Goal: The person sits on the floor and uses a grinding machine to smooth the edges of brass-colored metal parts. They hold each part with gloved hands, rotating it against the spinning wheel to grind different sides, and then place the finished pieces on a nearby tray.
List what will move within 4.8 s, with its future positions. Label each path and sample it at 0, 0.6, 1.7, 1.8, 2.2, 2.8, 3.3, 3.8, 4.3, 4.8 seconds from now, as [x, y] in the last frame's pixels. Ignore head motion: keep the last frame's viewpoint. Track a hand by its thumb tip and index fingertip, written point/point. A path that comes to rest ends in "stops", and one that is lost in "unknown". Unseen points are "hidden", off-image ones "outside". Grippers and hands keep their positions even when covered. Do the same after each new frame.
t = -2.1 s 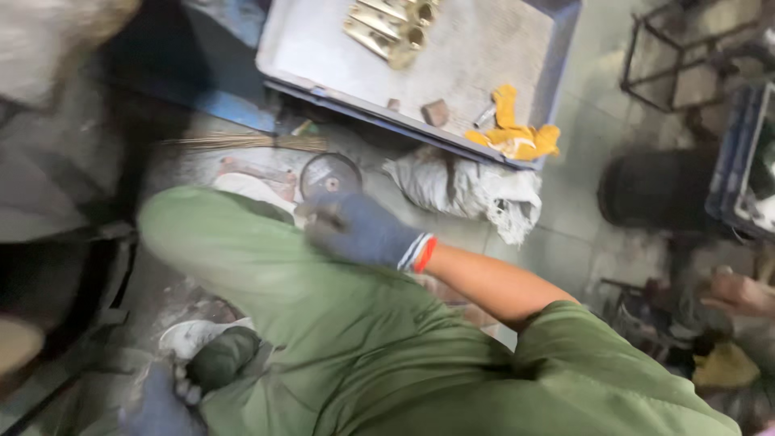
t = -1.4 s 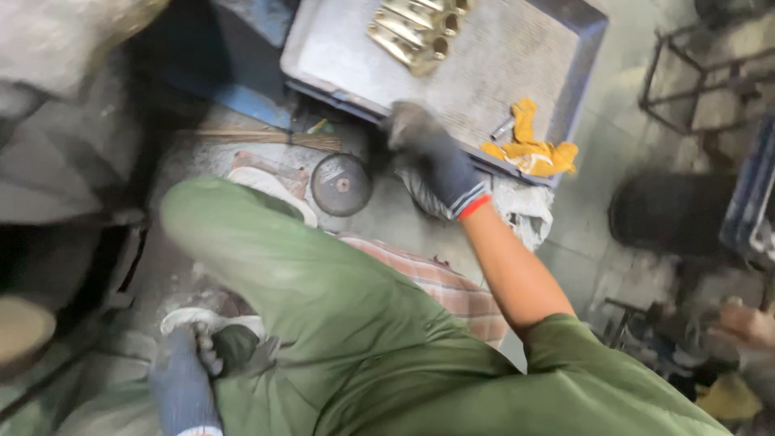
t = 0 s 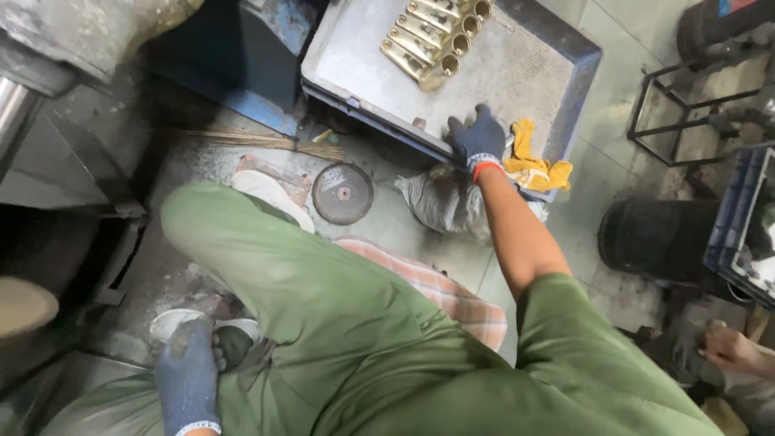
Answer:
brass faucet body: [413, 68] [418, 69] outside outside [71, 406] [24, 352] [33, 362] [20, 363] [23, 364] [17, 368]
left hand: [204, 321]/[217, 326] [202, 321]/[201, 317] [246, 389]/[253, 366] [191, 431]/[189, 405] [132, 384]/[123, 364] [22, 346]/[38, 335] [92, 346]/[60, 346] [17, 358]/[1, 343] [20, 366]/[21, 355] [15, 369]/[18, 362]
right hand: [448, 118]/[476, 107] [436, 67]/[442, 71] [251, 345]/[245, 346] [241, 315]/[236, 321] [171, 298]/[142, 287] [85, 236]/[96, 245] [100, 248]/[100, 256] [103, 249]/[107, 262] [104, 259]/[105, 270] [95, 267]/[103, 283]

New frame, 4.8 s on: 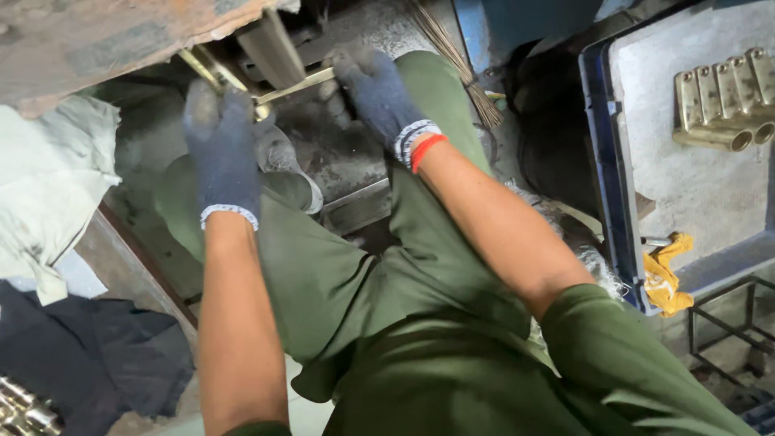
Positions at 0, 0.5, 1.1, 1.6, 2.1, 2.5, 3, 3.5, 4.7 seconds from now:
brass faucet body: [254, 93] [235, 101] [292, 239] [282, 210] [356, 278] [377, 295] [279, 204] [242, 129] [320, 161]
left hand: [238, 88]/[240, 84] [223, 105]/[227, 92] [288, 266]/[236, 241] [291, 244]/[244, 211] [351, 300]/[316, 279] [384, 325]/[354, 309] [267, 224]/[241, 199] [239, 150]/[200, 134] [291, 180]/[291, 167]
right hand: [336, 57]/[326, 75] [318, 59]/[310, 81] [387, 181]/[362, 166] [367, 166]/[344, 140] [448, 189]/[422, 165] [467, 200]/[434, 179] [376, 144]/[358, 137] [314, 65]/[304, 79] [310, 88]/[300, 94]

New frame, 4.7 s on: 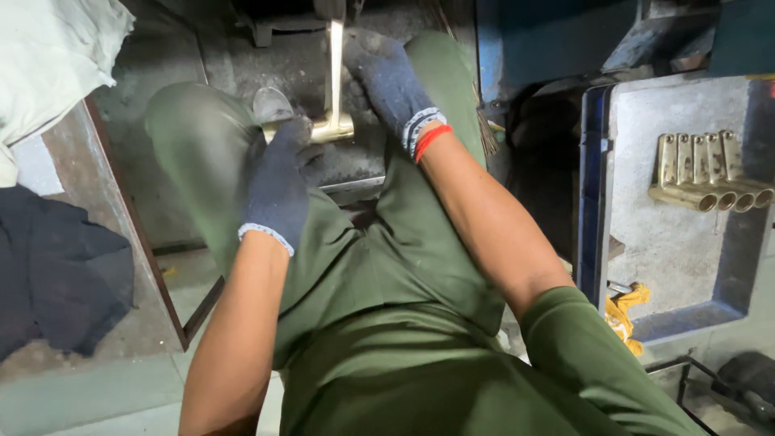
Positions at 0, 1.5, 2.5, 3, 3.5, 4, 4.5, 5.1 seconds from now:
brass faucet body: [329, 119] [350, 119] [335, 70] [342, 123] [354, 123] [337, 76] [410, 198] [390, 226]
left hand: [296, 128]/[298, 120] [318, 128]/[326, 121] [292, 52]/[295, 58] [312, 135]/[317, 124] [319, 129]/[320, 126] [301, 72]/[313, 95] [359, 258]/[323, 199] [350, 186]/[352, 141]
right hand: [340, 43]/[328, 48] [378, 122]/[358, 88] [350, 92]/[349, 91] [359, 135]/[339, 86] [376, 88]/[364, 90] [363, 86]/[342, 91] [412, 222]/[382, 199] [390, 245]/[389, 206]

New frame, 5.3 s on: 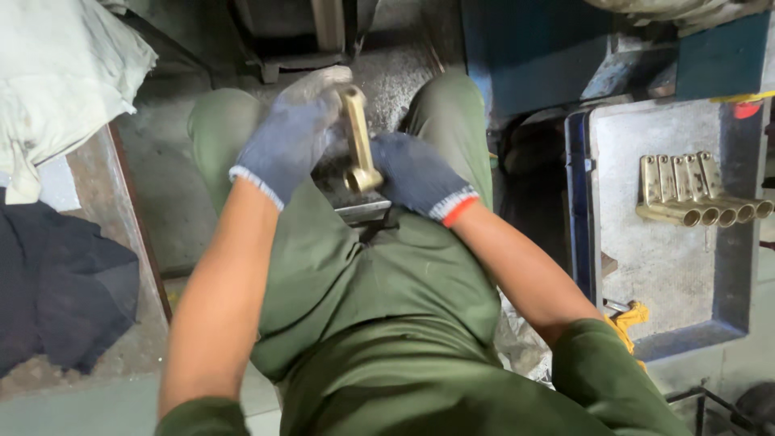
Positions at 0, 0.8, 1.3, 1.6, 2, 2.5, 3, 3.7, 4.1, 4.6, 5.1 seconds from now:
brass faucet body: [360, 151] [359, 119] [350, 88] [345, 96] [371, 202] [354, 86] [386, 195] [392, 133] [352, 77] [350, 66] [406, 204]
left hand: [334, 96]/[349, 78] [319, 68]/[343, 70] [342, 86]/[349, 74] [339, 110]/[337, 90] [323, 125]/[343, 118] [336, 82]/[342, 70] [309, 161]/[308, 127] [335, 136]/[342, 135] [335, 89]/[349, 102] [333, 80]/[339, 97] [344, 203]/[343, 165]
right hand: [377, 183]/[362, 152] [391, 144]/[378, 108] [372, 99]/[366, 68] [364, 96]/[358, 67] [410, 222]/[389, 179] [371, 89]/[360, 63] [392, 216]/[399, 180] [388, 184]/[372, 155] [358, 114]/[360, 95] [358, 113]/[355, 106] [422, 267]/[398, 213]

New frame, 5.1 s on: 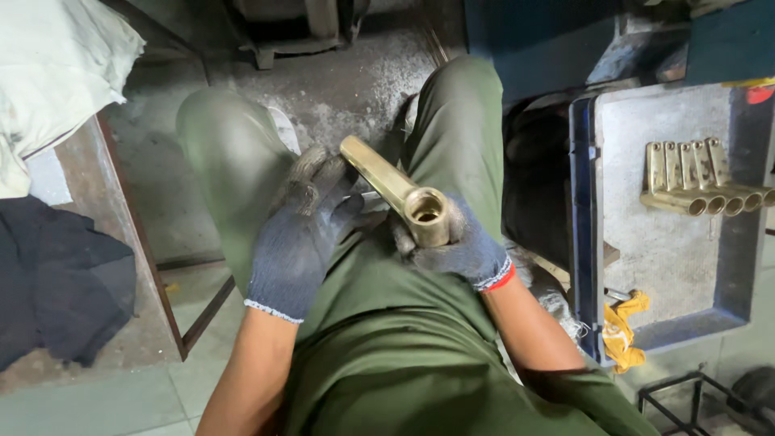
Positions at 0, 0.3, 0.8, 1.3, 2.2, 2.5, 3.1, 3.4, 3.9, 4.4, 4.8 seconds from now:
brass faucet body: [404, 196] [410, 191] [320, 86] [302, 88] [368, 180] [330, 69] [337, 65] [341, 66] [381, 203] [348, 98] [334, 84]
left hand: [340, 195]/[339, 156] [290, 173]/[319, 140] [221, 25]/[212, 5] [252, 37]/[256, 28] [281, 177]/[279, 143] [250, 68]/[263, 53] [251, 53]/[262, 78] [246, 53]/[259, 55] [266, 108]/[323, 106] [321, 72]/[324, 83] [276, 38]/[310, 35]
right hand: [421, 261]/[396, 205] [438, 258]/[399, 192] [303, 98]/[296, 96] [298, 70]/[287, 74] [387, 188]/[387, 157] [335, 83]/[355, 45] [350, 91]/[363, 85] [348, 109]/[357, 100] [371, 262]/[377, 214] [339, 143]/[320, 140] [311, 106]/[309, 88]

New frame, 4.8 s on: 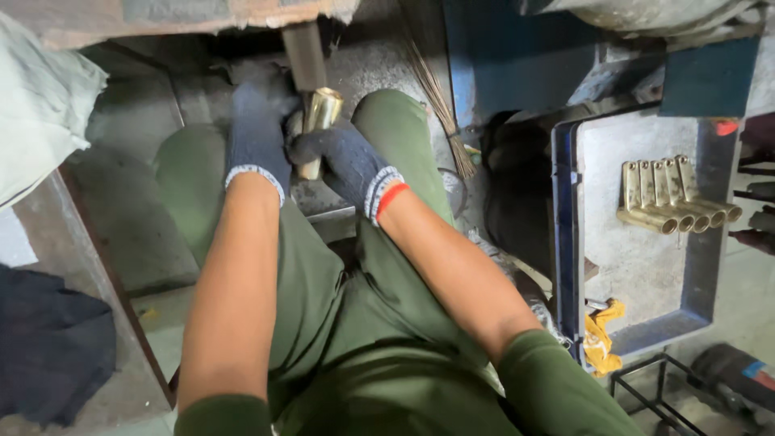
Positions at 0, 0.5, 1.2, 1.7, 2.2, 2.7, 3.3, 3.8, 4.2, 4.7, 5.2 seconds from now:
brass faucet body: [318, 121] [325, 126] [309, 129] [335, 184] [311, 129] [331, 134] [313, 127] [308, 143] [345, 182] [323, 115] [356, 259]
left hand: [254, 73]/[289, 68] [288, 105]/[309, 103] [282, 97]/[306, 90] [302, 146]/[323, 151] [273, 97]/[298, 108] [288, 95]/[312, 99] [261, 79]/[302, 75] [260, 87]/[293, 99] [312, 158]/[325, 128] [307, 97]/[312, 100] [235, 187]/[292, 175]
right hand: [296, 148]/[293, 130] [317, 173]/[318, 155] [326, 164]/[319, 131] [348, 235]/[347, 214] [312, 178]/[310, 166] [320, 180]/[320, 159] [306, 164]/[300, 139] [304, 196]/[294, 169] [348, 215]/[358, 188] [331, 141]/[338, 119] [366, 290]/[364, 260]

